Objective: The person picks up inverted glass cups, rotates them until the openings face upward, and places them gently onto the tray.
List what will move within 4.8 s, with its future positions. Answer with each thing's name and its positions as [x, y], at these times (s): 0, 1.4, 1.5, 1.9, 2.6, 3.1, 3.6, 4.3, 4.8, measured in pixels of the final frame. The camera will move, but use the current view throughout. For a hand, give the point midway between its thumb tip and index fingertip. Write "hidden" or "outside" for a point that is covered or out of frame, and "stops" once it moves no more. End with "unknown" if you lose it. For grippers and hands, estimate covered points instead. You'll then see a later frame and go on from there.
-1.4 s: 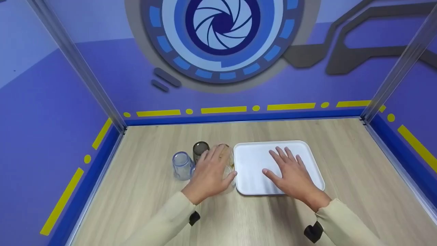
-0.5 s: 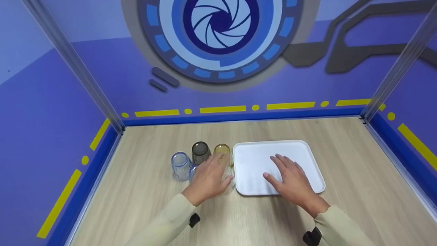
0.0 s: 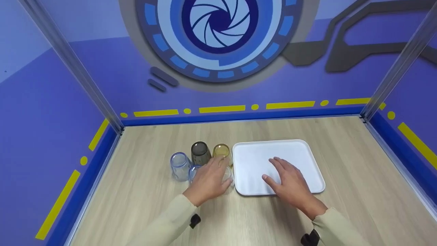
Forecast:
right hand: [268, 170] [265, 175] stops

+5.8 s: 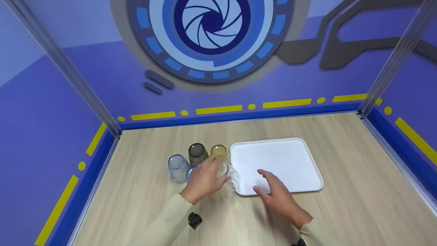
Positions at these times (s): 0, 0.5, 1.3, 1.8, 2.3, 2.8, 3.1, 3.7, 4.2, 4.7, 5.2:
clear glass cup: [228, 175] [229, 174] [230, 175] [231, 174] [231, 173] [232, 174] [233, 174] [235, 174] [237, 175] stops

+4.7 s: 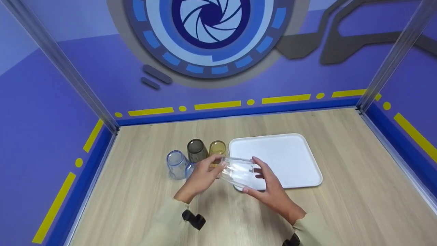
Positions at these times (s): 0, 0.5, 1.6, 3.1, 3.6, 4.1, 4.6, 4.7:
clear glass cup: [238, 172] [238, 172] [241, 166] [248, 158] [248, 154] stops
left hand: [228, 162] [228, 163] [223, 160] [203, 170] [204, 171] [206, 172] stops
right hand: [250, 175] [249, 174] [254, 168] [251, 159] [251, 154] stops

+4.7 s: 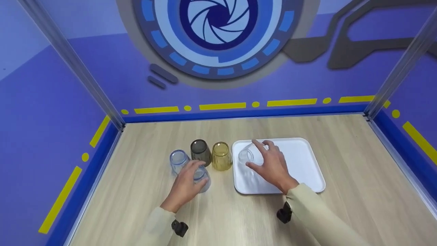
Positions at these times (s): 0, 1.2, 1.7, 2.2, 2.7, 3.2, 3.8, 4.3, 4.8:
left hand: [210, 173] [207, 158] [205, 154] [205, 149] [205, 147] stops
right hand: [252, 154] [249, 152] [249, 152] [248, 151] [247, 150] [247, 149] [245, 147] stops

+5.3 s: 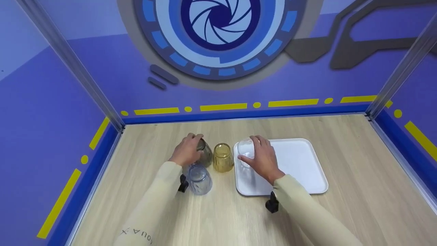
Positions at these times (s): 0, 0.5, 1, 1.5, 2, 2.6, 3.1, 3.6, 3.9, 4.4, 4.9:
smoky gray glass cup: [203, 152] [203, 151] [202, 150] [201, 148] [200, 144] [202, 138] [204, 134] [207, 134] [209, 133] [211, 134] [215, 137]
left hand: [206, 146] [205, 146] [204, 146] [201, 144] [200, 141] [201, 137] [200, 134] [202, 134] [203, 135] [205, 136] [207, 137]

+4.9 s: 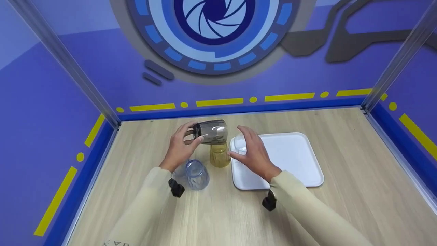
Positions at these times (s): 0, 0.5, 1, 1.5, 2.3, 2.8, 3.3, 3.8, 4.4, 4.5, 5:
smoky gray glass cup: [211, 132] [213, 136] [215, 140] [217, 141] [217, 142] [218, 143] [219, 143] [220, 143] [222, 143] stops
right hand: [235, 142] [232, 143] [231, 145] [230, 146] [227, 147] [228, 148] [229, 148] [229, 148] [232, 148] stops

